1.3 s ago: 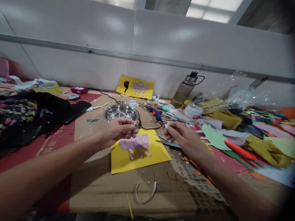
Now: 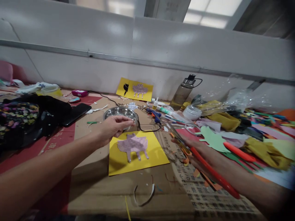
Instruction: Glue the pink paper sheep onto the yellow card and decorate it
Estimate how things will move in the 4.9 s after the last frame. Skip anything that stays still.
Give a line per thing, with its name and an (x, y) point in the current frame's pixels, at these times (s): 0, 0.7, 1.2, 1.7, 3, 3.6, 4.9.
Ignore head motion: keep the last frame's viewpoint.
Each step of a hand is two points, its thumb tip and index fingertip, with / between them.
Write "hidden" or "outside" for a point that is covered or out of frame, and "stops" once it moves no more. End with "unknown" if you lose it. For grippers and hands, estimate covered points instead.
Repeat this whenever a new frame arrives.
scissors with red and yellow handles: (190, 149) (182, 148) (175, 148) (175, 142) (173, 145) (168, 144) (166, 144)
tiny white paper piece: (134, 121) (139, 122) (137, 122) (136, 121) (135, 118) (137, 120) (140, 125)
left hand: (134, 122)/(134, 124) (140, 124)/(139, 127) (138, 122)/(136, 125) (138, 122)/(136, 124) (134, 118)/(134, 120) (139, 122)/(137, 125) (144, 128)/(139, 130)

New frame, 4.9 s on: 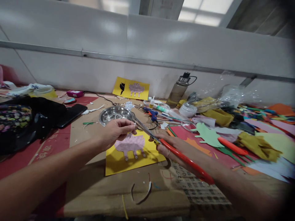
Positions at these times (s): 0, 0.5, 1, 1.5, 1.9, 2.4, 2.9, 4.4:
scissors with red and yellow handles: (161, 142) (157, 143) (156, 144) (155, 144) (155, 143) (153, 143) (154, 145) (180, 148)
tiny white paper piece: (136, 125) (136, 130) (136, 129) (135, 130) (135, 130) (135, 131) (135, 135) (133, 131)
left hand: (139, 127)/(135, 129) (139, 131)/(137, 134) (138, 131)/(136, 134) (136, 132)/(134, 135) (136, 132)/(134, 135) (136, 133)/(134, 136) (137, 136)/(135, 139) (135, 132)/(133, 135)
right hand: (153, 147)/(146, 139) (150, 146)/(144, 138) (148, 148)/(146, 138) (148, 148)/(144, 141) (149, 148)/(146, 141) (148, 148)/(146, 140) (150, 153)/(149, 145) (186, 156)/(178, 146)

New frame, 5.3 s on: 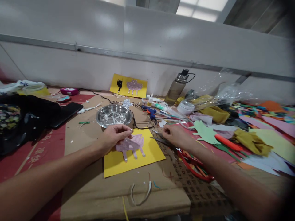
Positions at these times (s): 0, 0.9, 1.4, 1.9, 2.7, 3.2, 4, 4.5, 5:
scissors with red and yellow handles: (181, 152) (181, 152) (181, 152) (181, 152) (181, 152) (181, 152) (181, 147) (183, 146) (170, 153)
tiny white paper piece: (132, 130) (132, 128) (130, 126) (129, 122) (131, 125) (131, 125) (129, 123) (130, 126) (130, 127)
curved white paper strip: (143, 201) (122, 191) outside outside hidden hidden hidden hidden hidden
left hand: (133, 132)/(131, 133) (135, 131)/(133, 132) (133, 129)/(130, 130) (132, 126)/(130, 124) (134, 129)/(131, 126) (133, 128)/(132, 126) (131, 127)/(129, 124) (131, 127)/(128, 121) (132, 128)/(131, 118)
right hand: (164, 133)/(165, 137) (135, 195)/(134, 198) outside (193, 198)/(193, 201) outside outside (196, 162)/(179, 142) (189, 155)/(176, 137) (168, 159)/(159, 154)

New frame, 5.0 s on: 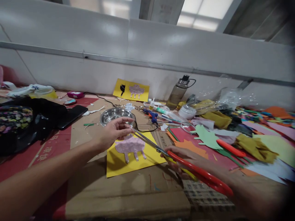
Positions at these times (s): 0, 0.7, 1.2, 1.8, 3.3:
scissors with red and yellow handles: (170, 155) (166, 152) (162, 149) (162, 148) (158, 148)
tiny white paper piece: (132, 129) (132, 128) (133, 132) (131, 131) (131, 135)
left hand: (135, 130)/(134, 121) (134, 130)/(127, 121) (134, 133)/(132, 122) (133, 131)/(131, 121) (132, 135)/(134, 124)
right hand: (169, 161)/(160, 157) (169, 158)/(160, 156) (161, 158)/(155, 155) (160, 156)/(158, 156) (154, 157)/(150, 152)

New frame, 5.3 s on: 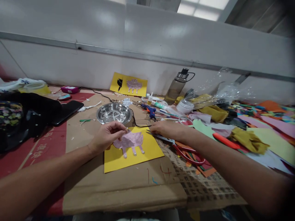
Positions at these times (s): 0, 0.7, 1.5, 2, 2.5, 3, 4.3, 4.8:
tiny white paper piece: (127, 130) (119, 119) (114, 121) stops
left hand: (127, 133)/(125, 131) (120, 120)/(119, 118) (114, 123)/(112, 120) (112, 121)/(110, 118) stops
right hand: (155, 133)/(153, 137) (157, 133)/(156, 136) (130, 136)/(128, 137) (124, 136)/(124, 137) stops

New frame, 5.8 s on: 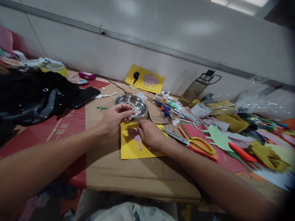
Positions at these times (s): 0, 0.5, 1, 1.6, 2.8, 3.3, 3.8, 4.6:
scissors with red and yellow handles: (190, 143) (190, 143) (190, 143) (190, 143) (190, 143) (206, 141) (187, 143) (174, 140)
tiny white paper piece: (134, 111) (133, 111) (140, 120) (142, 126) (140, 117) (140, 117) (143, 115) (146, 118)
left hand: (135, 112)/(133, 109) (134, 111)/(131, 108) (141, 120)/(138, 114) (145, 127)/(143, 119) (142, 117)/(138, 119) (142, 117)/(139, 119) (144, 116)/(141, 118) (147, 119)/(143, 123)
right hand: (138, 128)/(138, 130) (141, 125)/(140, 126) (148, 119)/(146, 120) (146, 126)/(144, 127) (197, 150)/(189, 141) (208, 148)/(196, 134) (183, 149)/(174, 140) (172, 143)/(166, 150)

